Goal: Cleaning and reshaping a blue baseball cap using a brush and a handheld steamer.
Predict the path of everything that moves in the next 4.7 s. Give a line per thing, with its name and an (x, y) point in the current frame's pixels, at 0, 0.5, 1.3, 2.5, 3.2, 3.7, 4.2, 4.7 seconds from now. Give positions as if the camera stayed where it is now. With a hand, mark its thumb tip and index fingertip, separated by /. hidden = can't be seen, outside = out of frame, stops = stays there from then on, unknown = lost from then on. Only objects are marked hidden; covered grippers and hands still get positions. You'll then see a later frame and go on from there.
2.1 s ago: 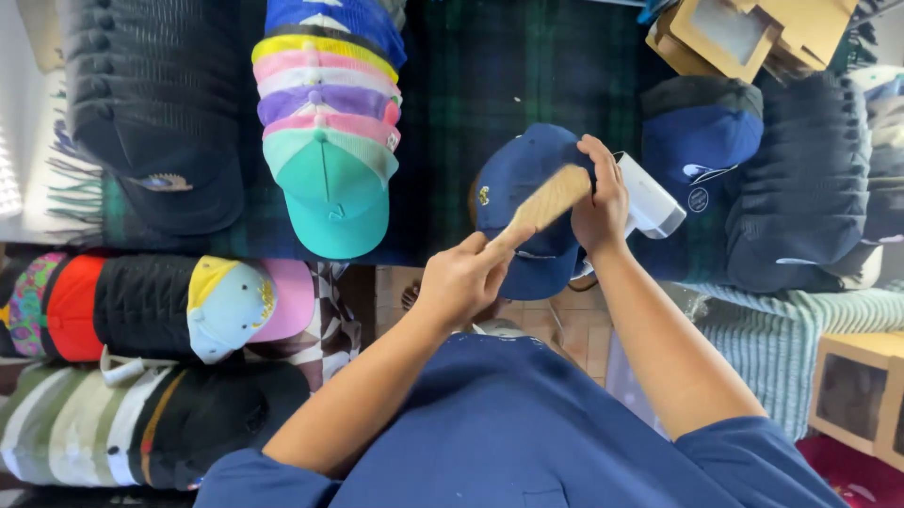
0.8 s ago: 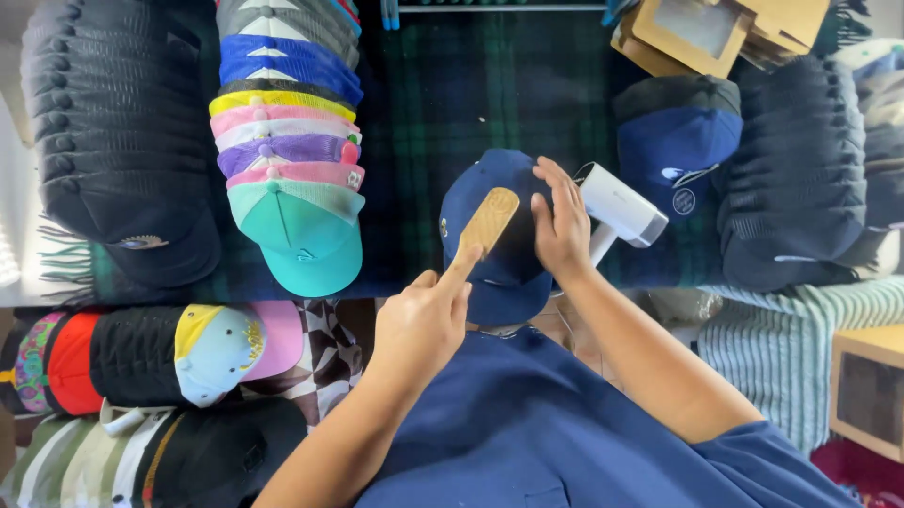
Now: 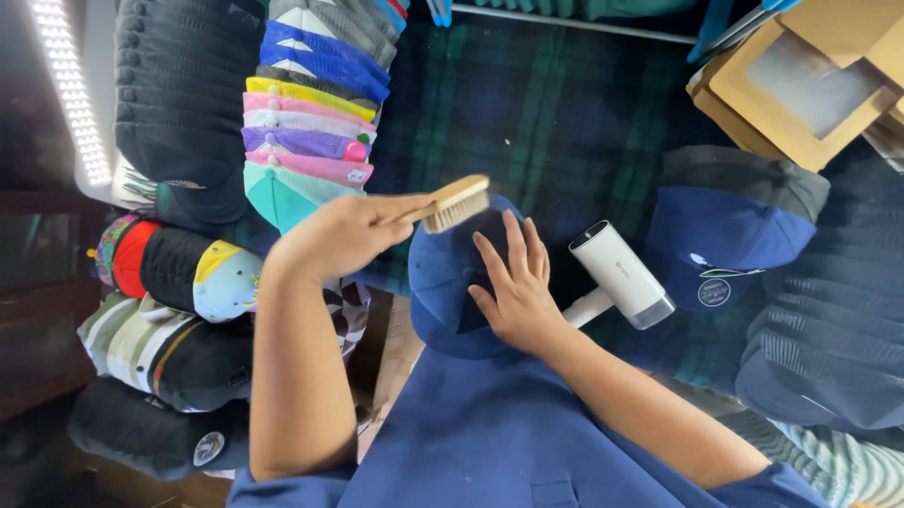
wooden brush: (446, 205) (448, 183) (401, 226) (376, 279) (434, 302) (394, 317) (432, 341) (446, 361)
left hand: (408, 213)/(432, 187) (403, 211)/(419, 182) (395, 244)/(400, 221) (381, 327)/(375, 292) (447, 348)/(431, 321) (418, 350)/(396, 327) (455, 370)/(442, 347) (463, 397)/(442, 366)
right hand: (471, 285)/(476, 232) (474, 286)/(473, 236) (454, 203)/(464, 185) (466, 207)/(443, 202) (466, 196)/(452, 191) (463, 200)/(449, 199) stops

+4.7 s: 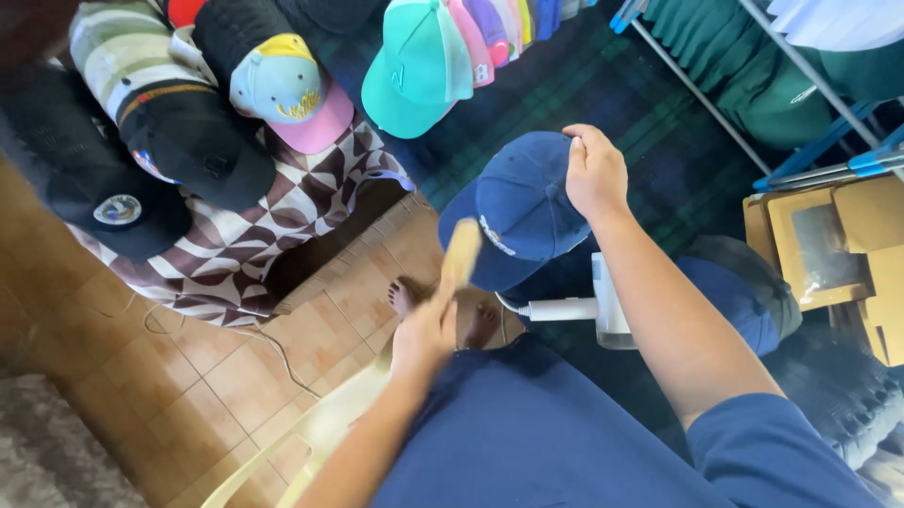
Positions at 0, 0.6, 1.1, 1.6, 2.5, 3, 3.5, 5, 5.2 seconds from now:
navy blue baseball cap: (521, 209) (522, 205) (523, 205) (523, 208) (529, 185) (531, 209) (535, 207) (529, 197) (521, 199)
wooden brush: (459, 258) (458, 251) (387, 191) (528, 184) (572, 272) (552, 202) (605, 147) (490, 272) (568, 213)
left hand: (452, 297)/(451, 261) (451, 299)/(453, 272) (394, 240)/(387, 214) (479, 208)/(498, 187) (501, 278)/(534, 259) (545, 148)/(567, 129) (546, 140)/(569, 125) (543, 158)/(569, 143) (538, 155)/(565, 142)
right hand: (580, 136)/(564, 129) (581, 137)/(565, 130) (582, 135)/(566, 130) (591, 137)/(573, 122) (506, 266)/(538, 243) (544, 242)/(567, 222) (613, 171)/(614, 150) (470, 290)/(498, 282) (531, 242)/(563, 229)

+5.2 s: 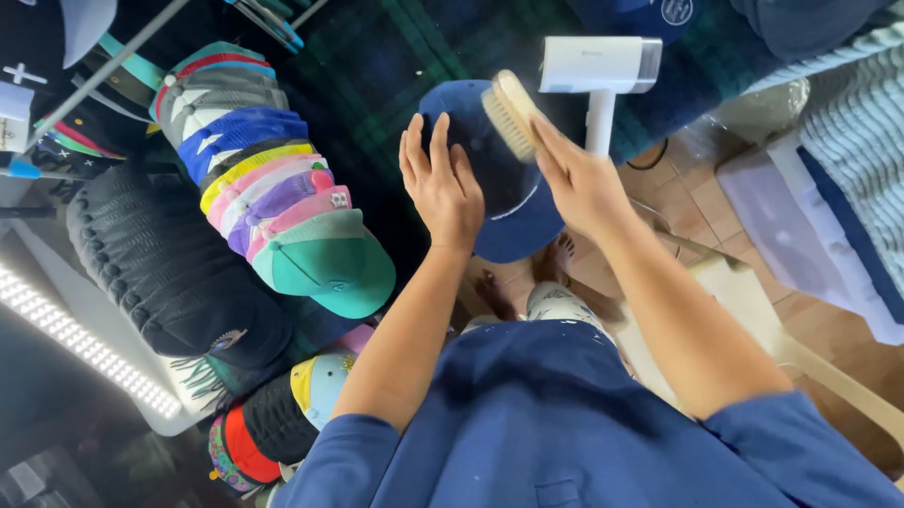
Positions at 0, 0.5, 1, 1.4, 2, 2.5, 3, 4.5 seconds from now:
navy blue baseball cap: (493, 169) (487, 165) (485, 167) (488, 169) (494, 170) (485, 168) (486, 164) (497, 143)
wooden brush: (517, 119) (559, 213) (560, 179) (554, 215) (493, 299) (502, 177) (573, 161) (455, 17)
left hand: (451, 149)/(442, 117) (438, 159)/(434, 125) (440, 161)/(429, 125) (442, 163)/(432, 129) (443, 164)/(432, 129) (426, 163)/(422, 126) (419, 186)/(409, 156) (424, 109)/(420, 111)
right hand: (544, 162)/(536, 126) (570, 257)/(574, 221) (561, 228)/(563, 185) (567, 257)/(569, 218) (516, 331)/(504, 315) (540, 215)/(523, 194) (599, 203)/(594, 165) outside/(457, 15)

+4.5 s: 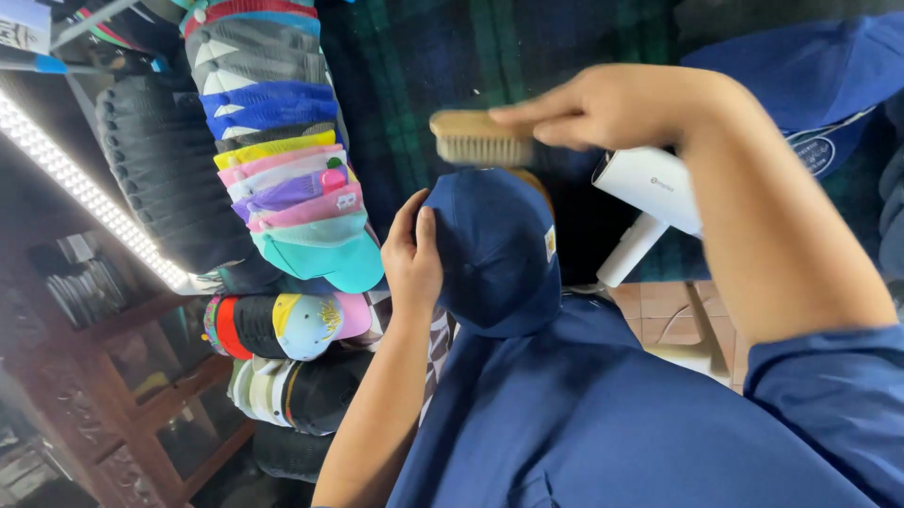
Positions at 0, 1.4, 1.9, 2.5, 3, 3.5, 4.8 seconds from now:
navy blue baseball cap: (493, 251) (493, 264) (497, 276) (497, 268) (492, 275) stops
wooden brush: (487, 135) (546, 186) (556, 341) (433, 332) (570, 341) (481, 371) (538, 335)
left hand: (422, 210)/(426, 191) (440, 216)/(433, 186) (460, 223)/(448, 183) (453, 228)/(448, 183) stops
right hand: (542, 137)/(497, 122) (585, 229)/(571, 188) (550, 375)/(555, 351) (460, 352)/(438, 335) (573, 357)/(588, 328) (495, 394)/(491, 370) (519, 350)/(556, 319)

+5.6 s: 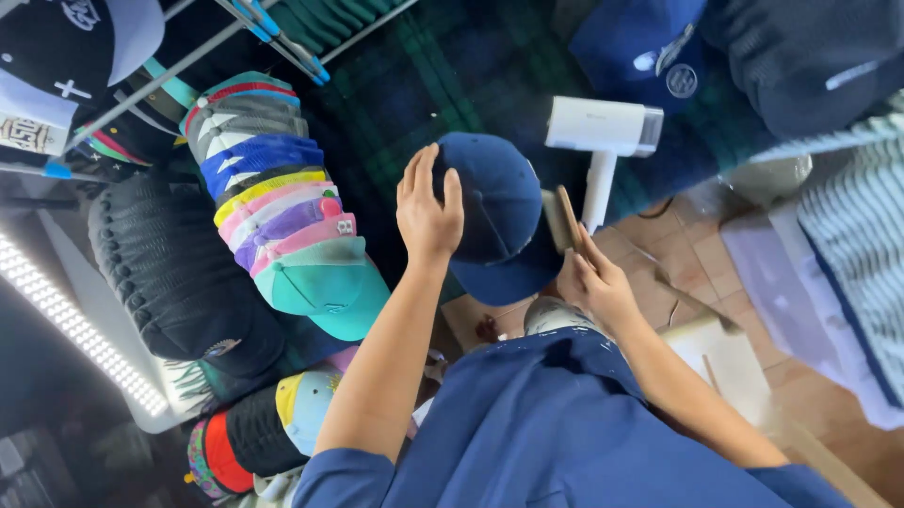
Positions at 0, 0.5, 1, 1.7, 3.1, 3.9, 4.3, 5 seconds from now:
wooden brush: (564, 223) (454, 128) (468, 108) (462, 118) stops
left hand: (450, 174)/(434, 147) (430, 174)/(410, 155) (418, 212)/(409, 198) (431, 164)/(432, 151) (433, 161)/(436, 147) (410, 198)/(413, 172) (430, 164)/(434, 146) (412, 188)/(430, 158)
right hand: (583, 254)/(582, 221) (487, 122)/(464, 116) (487, 118)/(483, 112) (478, 144)/(459, 133) (459, 139)/(454, 141) (483, 137)/(463, 130) (465, 146)/(449, 141) (484, 134)/(457, 142)

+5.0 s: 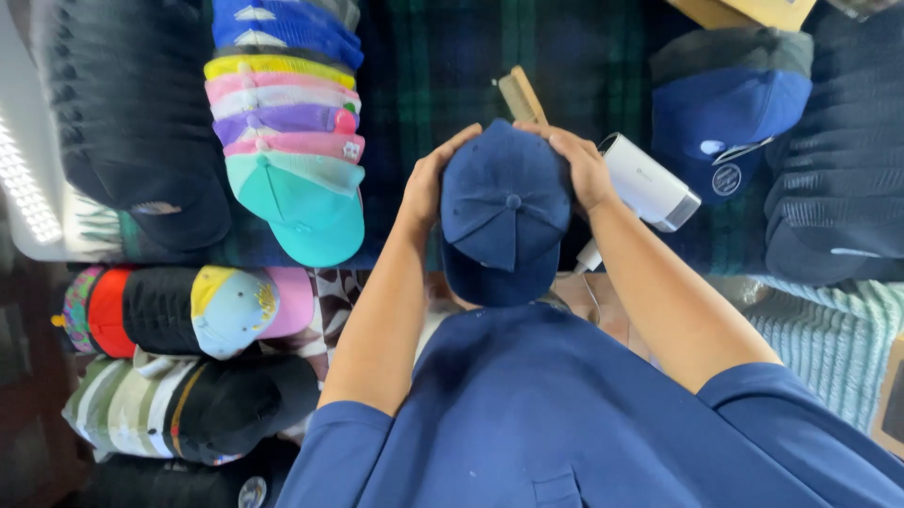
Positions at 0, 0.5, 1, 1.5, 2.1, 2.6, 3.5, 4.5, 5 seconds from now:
navy blue baseball cap: (504, 210) (504, 210) (509, 202) (506, 201) (500, 200) (500, 201) (522, 193) (656, 281) (674, 259)
left hand: (447, 148)/(479, 126) (425, 183)/(443, 159) (451, 261)/(457, 260) (457, 265)/(466, 262) (457, 274)/(459, 267) (442, 232)/(440, 215) (446, 251)/(440, 220) (560, 346)/(574, 329) (578, 378)/(559, 347)
right hand: (547, 133)/(515, 125) (579, 185)/(565, 181) (547, 253)/(539, 256) (547, 261)/(530, 266) (524, 290)/(524, 283) (540, 280)/(544, 265) (569, 278)/(576, 248) (790, 276)/(779, 256) (787, 254)/(764, 231)

